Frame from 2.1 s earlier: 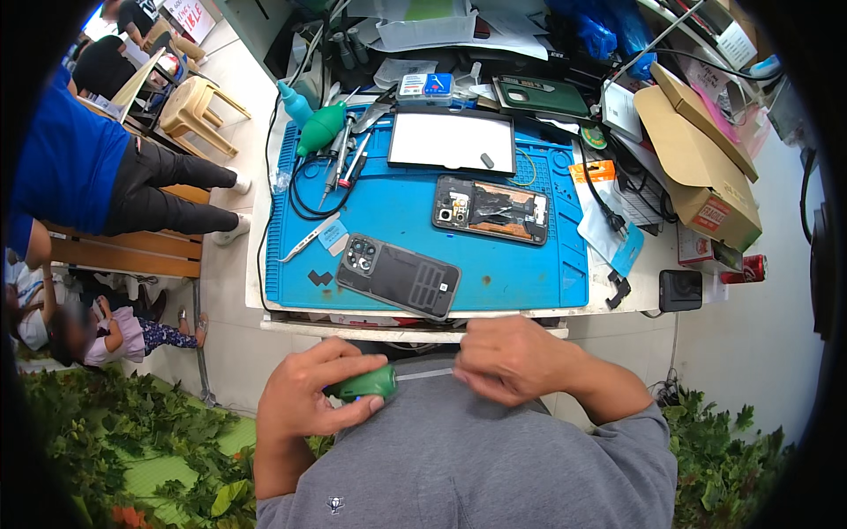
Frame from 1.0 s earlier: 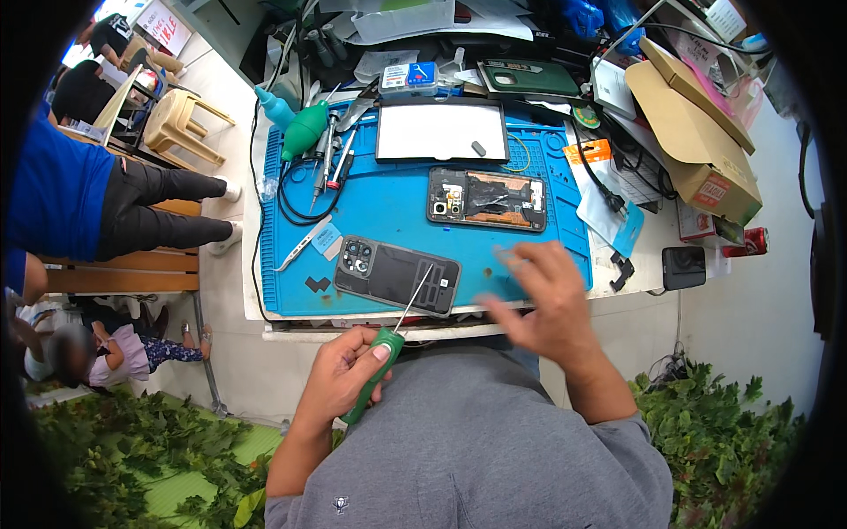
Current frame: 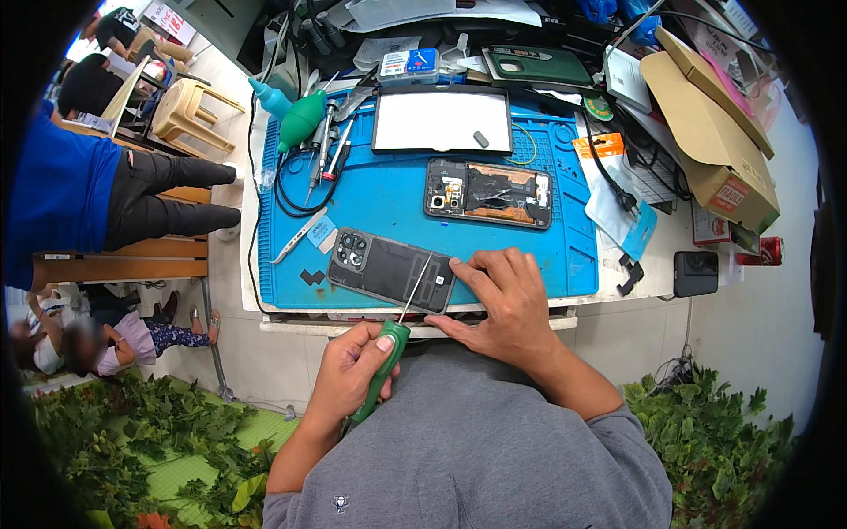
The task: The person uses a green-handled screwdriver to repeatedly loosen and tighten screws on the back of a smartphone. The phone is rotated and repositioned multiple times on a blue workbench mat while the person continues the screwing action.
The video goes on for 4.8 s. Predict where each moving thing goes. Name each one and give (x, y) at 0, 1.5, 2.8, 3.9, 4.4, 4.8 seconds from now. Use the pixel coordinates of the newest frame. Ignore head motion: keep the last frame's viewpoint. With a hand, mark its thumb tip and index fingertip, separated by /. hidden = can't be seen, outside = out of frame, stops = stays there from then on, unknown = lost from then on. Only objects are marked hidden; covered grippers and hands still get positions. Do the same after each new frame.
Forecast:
green-handled screwdriver: (390, 344) (367, 333) stops
left hand: (385, 337)/(397, 342) (360, 324)/(376, 327) stops

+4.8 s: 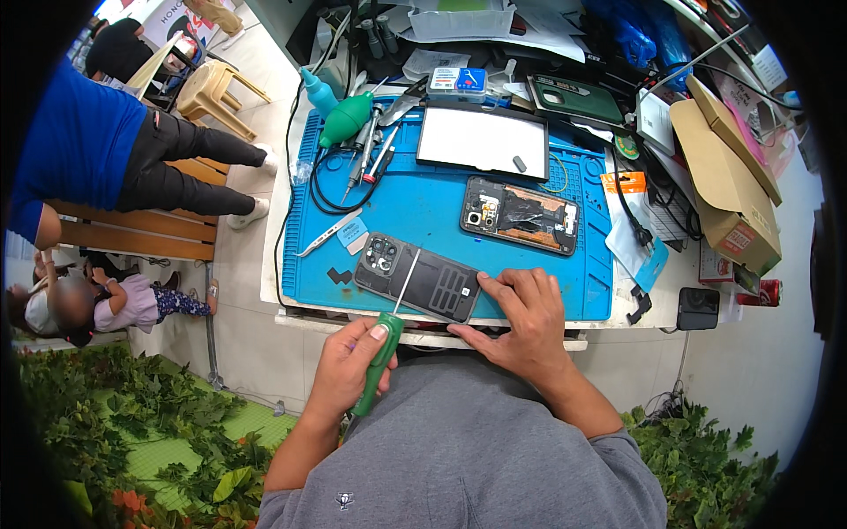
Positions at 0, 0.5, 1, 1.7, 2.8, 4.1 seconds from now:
green-handled screwdriver: (386, 336) (403, 348) (404, 345) (405, 335) (412, 344) (394, 345)
left hand: (377, 324)/(393, 337) (396, 338)/(411, 344) (397, 336)/(411, 342) (403, 325)/(416, 337) (407, 335)/(420, 345) (386, 332)/(404, 340)

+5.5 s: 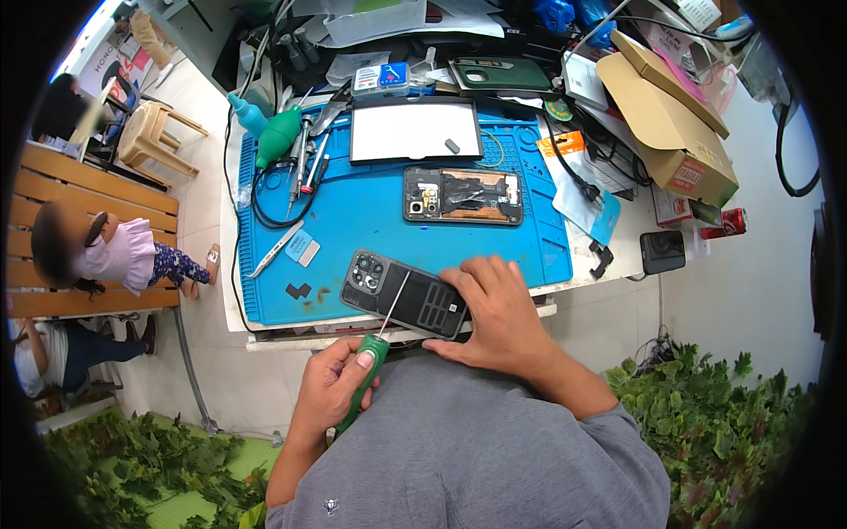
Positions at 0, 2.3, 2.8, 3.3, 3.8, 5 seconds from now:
right hand: (438, 340)/(448, 278) (434, 356)/(459, 305) stops

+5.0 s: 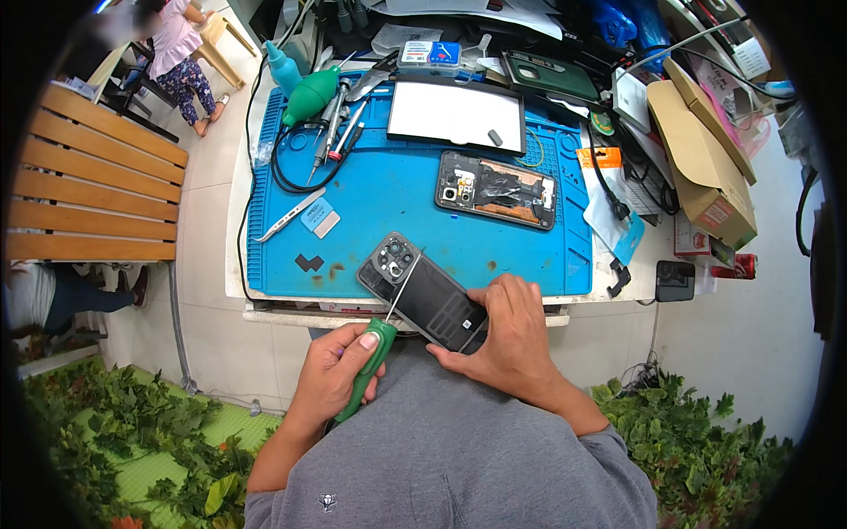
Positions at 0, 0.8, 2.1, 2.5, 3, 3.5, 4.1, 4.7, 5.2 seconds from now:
green-handled screwdriver: (377, 340) (377, 341) (367, 387) (317, 258) (361, 226) (351, 251) (343, 294) (332, 334) (350, 357)
dark gray phone back cover: (422, 295) (421, 296) (418, 258) (418, 258) (414, 263) (416, 271) (429, 292) (446, 266) (442, 267)
left hand: (369, 333)/(387, 336) (369, 334)/(387, 338) (352, 398)/(368, 366) (342, 300)/(320, 237) (359, 287)/(358, 212) (341, 279)/(348, 242) (356, 321)/(353, 281) (329, 340)/(342, 323) (346, 356)/(363, 351)
right hand: (438, 349)/(475, 300) (437, 348)/(473, 300) (480, 402)/(492, 397) (550, 278)/(555, 275) (471, 354)/(465, 332) (417, 335)/(401, 308) (445, 311)/(427, 324) (455, 313)/(495, 251) (458, 313)/(470, 248)

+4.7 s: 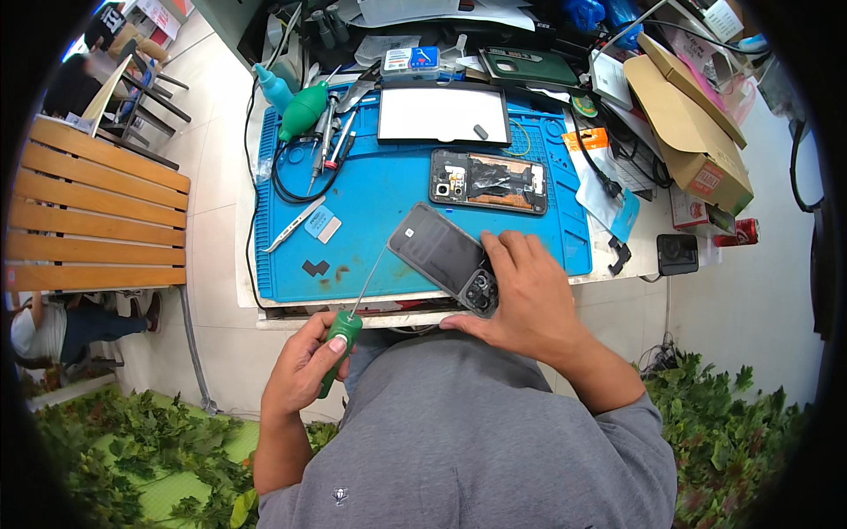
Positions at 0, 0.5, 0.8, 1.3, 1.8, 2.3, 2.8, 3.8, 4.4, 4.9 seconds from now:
green-handled screwdriver: (343, 335) (362, 357) (362, 357) (362, 356) (363, 362) stops
dark gray phone back cover: (446, 259) (442, 261) (443, 268) (448, 271) (453, 278) (455, 284) stops
left hand: (340, 340)/(352, 324) (357, 355)/(374, 350) (356, 356)/(374, 351) (357, 356)/(374, 353) (359, 358)/(376, 353) (361, 362)/(377, 359) stops
right hand: (459, 304)/(492, 240) (462, 304)/(467, 239) (463, 309)/(468, 245) (470, 312)/(473, 247) (469, 321)/(478, 257) (468, 330)/(483, 265) (471, 331)/(487, 269) stops

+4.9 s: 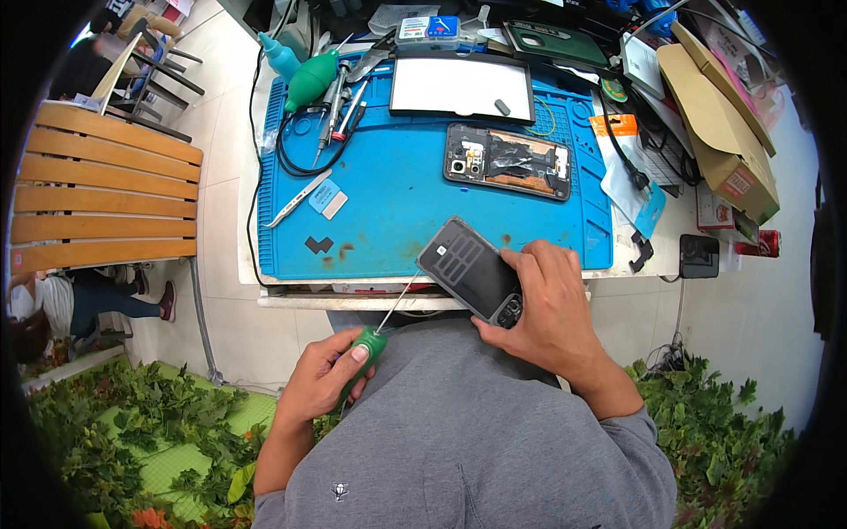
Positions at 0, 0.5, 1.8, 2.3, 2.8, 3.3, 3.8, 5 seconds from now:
green-handled screwdriver: (367, 348) (367, 346) (369, 343) (360, 352) (332, 350) (338, 344) (342, 347) (332, 349)
dark gray phone back cover: (472, 272) (472, 272) (498, 264) (462, 262) (420, 234) (420, 234) (420, 234) (416, 250)
opened smartphone with exposed internals: (507, 161) (507, 161) (507, 161) (507, 161) (507, 161) (506, 162) (521, 155) (472, 85)
left hand: (363, 346)/(379, 342) (363, 345)/(379, 339) (368, 343)/(383, 337) (358, 354)/(373, 344) (328, 353)/(349, 338) (332, 347)/(354, 332) (336, 351)/(359, 336) (323, 352)/(347, 334)
right hand: (485, 320)/(505, 256) (484, 320)/(506, 256) (529, 294)/(509, 231) (504, 280)/(464, 222) (516, 202)/(510, 121) (535, 196)/(525, 143) (555, 189)/(536, 122) (431, 275)/(401, 219)

